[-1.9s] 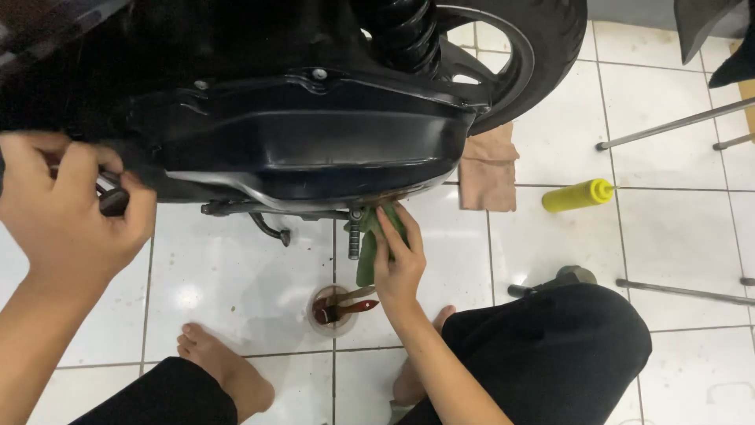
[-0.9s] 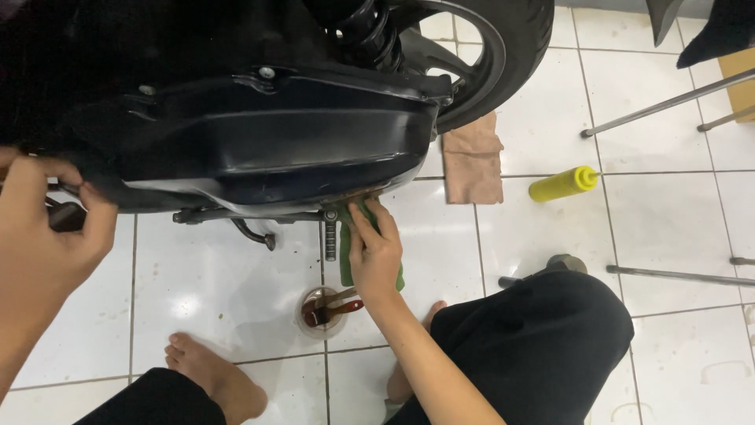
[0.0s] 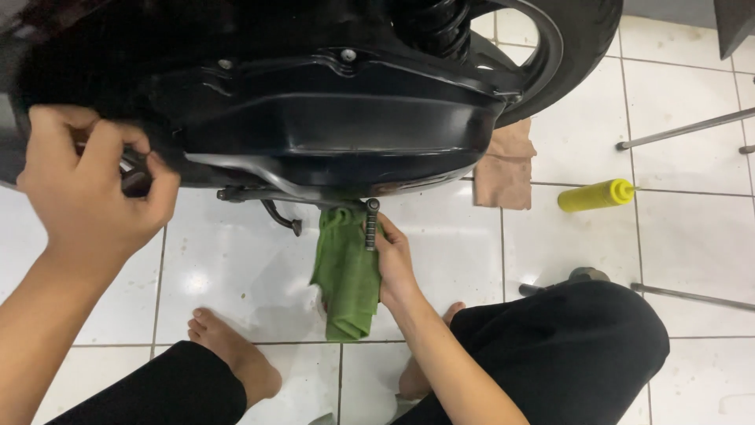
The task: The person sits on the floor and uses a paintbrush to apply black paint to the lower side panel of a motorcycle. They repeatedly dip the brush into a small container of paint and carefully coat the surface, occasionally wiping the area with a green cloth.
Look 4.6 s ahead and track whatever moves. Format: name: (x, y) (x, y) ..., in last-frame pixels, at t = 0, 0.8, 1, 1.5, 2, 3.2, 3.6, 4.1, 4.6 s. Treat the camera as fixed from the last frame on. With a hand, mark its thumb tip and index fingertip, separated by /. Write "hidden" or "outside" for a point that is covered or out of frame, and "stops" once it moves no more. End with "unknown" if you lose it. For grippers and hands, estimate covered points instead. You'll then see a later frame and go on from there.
green cloth: (347, 269) (338, 281) (327, 282) (309, 261) (273, 253) (269, 254) (251, 250) (233, 243) (240, 230)
right hand: (371, 222)/(367, 207) (356, 245)/(356, 229) (350, 253)/(351, 236) (324, 242)/(339, 223) (287, 221)/(286, 201) (273, 214)/(272, 196) (254, 215)/(248, 198) (233, 208)/(227, 188) (242, 202)/(222, 188)

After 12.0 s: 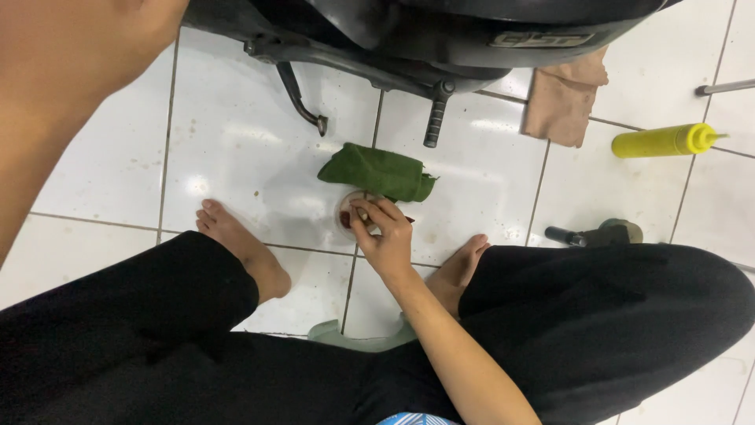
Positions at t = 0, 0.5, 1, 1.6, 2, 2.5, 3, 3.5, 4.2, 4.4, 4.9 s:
round paintbrush with pale wooden handle: (370, 220) (369, 221) (384, 213) (432, 151) (539, 95) (468, 91) (533, 48) (471, 35) (540, 11) outside outside
right hand: (356, 212)/(352, 205) (356, 212)/(354, 208) (383, 206)/(384, 205) (432, 142)/(436, 134) (552, 87)/(573, 74) (438, 140)/(454, 126) (486, 115)/(493, 94) (444, 120)/(436, 94) (497, 97)/(486, 62) (471, 76)/(482, 26) (366, 78)/(357, 28)

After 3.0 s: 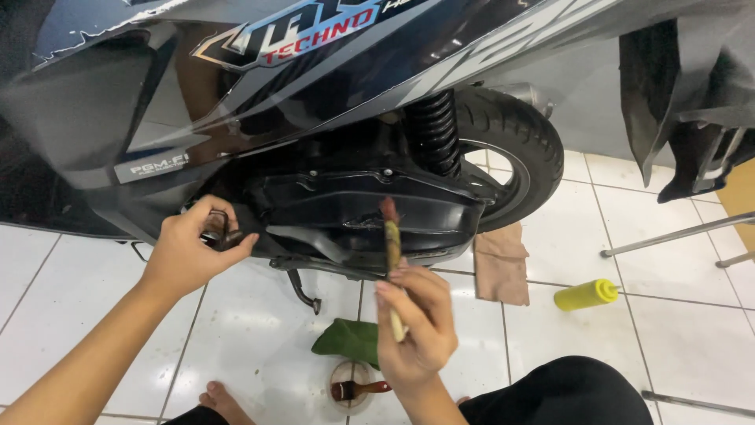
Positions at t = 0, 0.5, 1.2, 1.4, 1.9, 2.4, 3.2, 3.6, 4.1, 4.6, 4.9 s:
round paintbrush with pale wooden handle: (394, 269) (372, 266) (394, 258) (379, 246) (339, 249) (311, 256) (279, 253) (290, 250) (288, 253) (283, 237) (286, 237)
right hand: (384, 294)/(381, 286) (369, 297)/(360, 288) (387, 286)/(378, 275) (380, 278)/(376, 262) (336, 282)/(330, 267) (309, 282)/(299, 269) (278, 277)/(267, 263) (284, 276)/(268, 264) (287, 275)/(276, 267) (285, 265)/(275, 259) (290, 262)/(281, 252)

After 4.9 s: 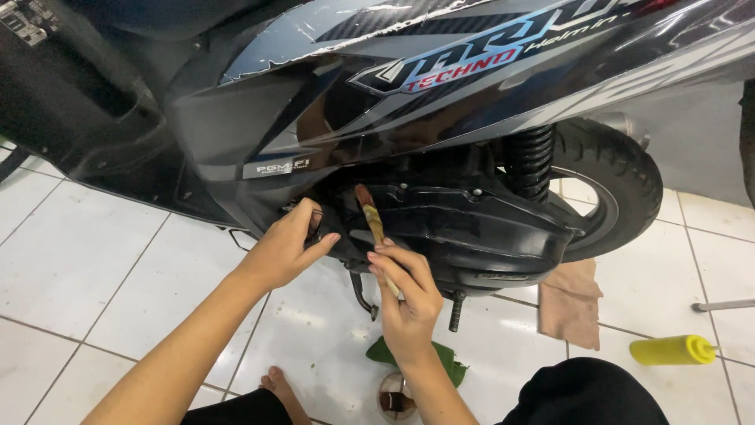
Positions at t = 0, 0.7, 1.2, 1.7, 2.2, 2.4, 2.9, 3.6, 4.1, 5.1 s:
round paintbrush with pale wooden handle: (380, 241) (411, 241) (466, 254) (467, 251) (488, 250) (508, 250) (541, 260) (510, 257) (526, 270) (599, 285)
left hand: (336, 235)/(316, 228) (336, 236)/(315, 231) (334, 236)/(316, 229) (333, 236)/(316, 229) (332, 236)/(315, 228) (331, 236)/(308, 233) (328, 235)/(315, 237) (327, 236)/(319, 236) (325, 236)/(317, 234) (320, 233)/(311, 232)
right hand: (380, 264)/(374, 253) (398, 268)/(395, 256) (457, 276)/(459, 263) (464, 274)/(465, 263) (490, 269)/(490, 256) (501, 271)/(497, 259) (524, 283)/(520, 275) (486, 284)/(484, 275) (506, 290)/(511, 278) (588, 305)/(593, 295)

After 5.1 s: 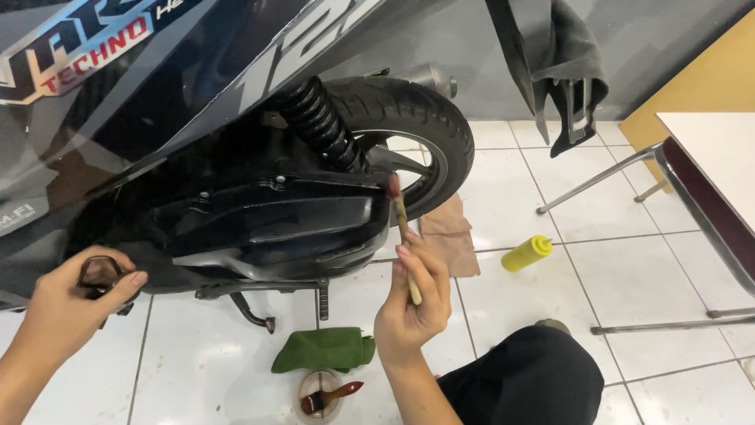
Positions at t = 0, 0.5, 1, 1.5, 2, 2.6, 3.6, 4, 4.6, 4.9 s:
round paintbrush with pale wooden handle: (405, 240) (419, 236) (406, 242) (389, 249) (382, 248) (352, 253) (349, 261) (347, 288) (325, 300) (341, 293)
right hand: (402, 260)/(400, 251) (420, 255)/(417, 248) (404, 265)/(402, 257) (387, 271)/(382, 261) (390, 266)/(383, 260) (374, 269)/(365, 266) (353, 284)/(346, 281) (361, 303)/(358, 298) (348, 314)/(344, 309) (359, 309)/(353, 306)

